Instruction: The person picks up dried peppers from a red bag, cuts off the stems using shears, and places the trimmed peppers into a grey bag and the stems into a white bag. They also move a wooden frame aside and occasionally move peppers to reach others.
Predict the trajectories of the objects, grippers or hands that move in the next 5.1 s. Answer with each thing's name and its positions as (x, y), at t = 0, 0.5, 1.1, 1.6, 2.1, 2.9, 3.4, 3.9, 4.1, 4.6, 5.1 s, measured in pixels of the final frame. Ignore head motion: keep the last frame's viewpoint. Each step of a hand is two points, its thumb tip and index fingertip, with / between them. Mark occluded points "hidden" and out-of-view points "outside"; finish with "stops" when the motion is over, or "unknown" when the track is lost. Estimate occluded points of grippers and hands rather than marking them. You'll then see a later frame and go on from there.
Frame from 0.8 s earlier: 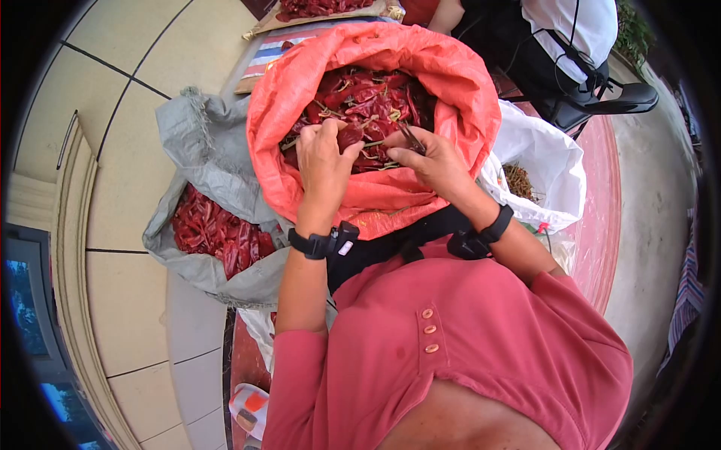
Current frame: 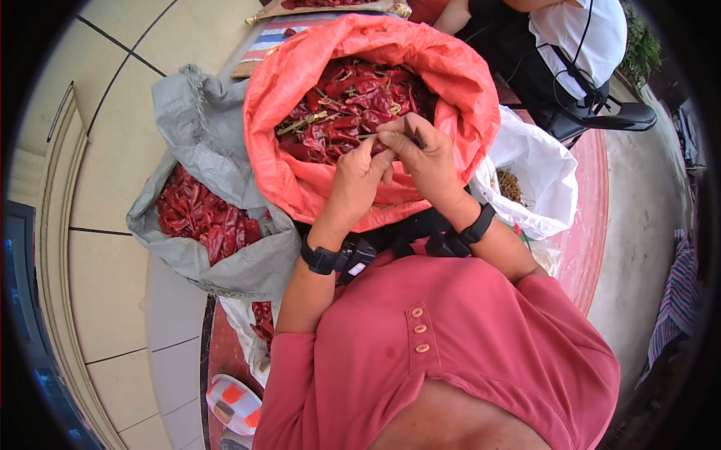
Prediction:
small shears with blue handles: (413, 137) (415, 146) (452, 151) (475, 155) (423, 152) (428, 141) (404, 175) (432, 152) (427, 154) (413, 160) (398, 167)
broad red dried pepper: hidden hidden hidden hidden (330, 123) (386, 149) (389, 161) (393, 173) (385, 171) (366, 167) (367, 180)
left hand: (394, 153)/(391, 149) (392, 162)/(387, 152) (217, 190)/(205, 175) (349, 144)/(355, 134) (318, 122)/(318, 117) (377, 161)/(346, 122) (394, 168)/(396, 162) (402, 177)/(407, 180) (397, 175)/(407, 170) (379, 171)/(370, 133) (361, 181)/(370, 162)
right hand: (384, 141)/(382, 136) (395, 129)/(386, 139) (519, 153)/(522, 147) (465, 153)/(462, 143) (404, 156)/(400, 147) (398, 146)/(398, 135) (389, 161)/(390, 155) (409, 142)/(406, 144) (464, 131)/(462, 126) (493, 162)/(496, 162) (396, 185)/(397, 154)

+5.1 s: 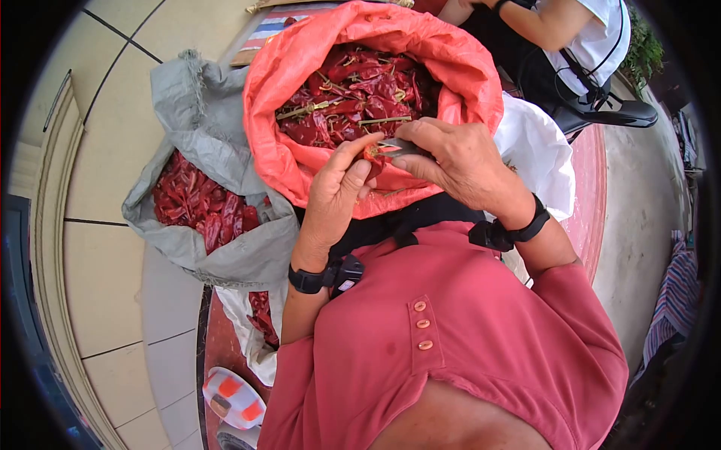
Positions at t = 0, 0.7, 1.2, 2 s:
small shears with blue handles: (406, 147) (397, 151) (395, 159) (391, 172)
broad red dried pepper: (373, 161) (371, 161) (377, 165) (372, 181)
left hand: (368, 162)/(376, 143) (363, 159)/(362, 152) (367, 163)/(367, 153) (366, 170)/(372, 169)
right hand: (404, 166)/(404, 135) (395, 164)/(400, 138) (396, 146)/(391, 161) (381, 189)/(383, 165)

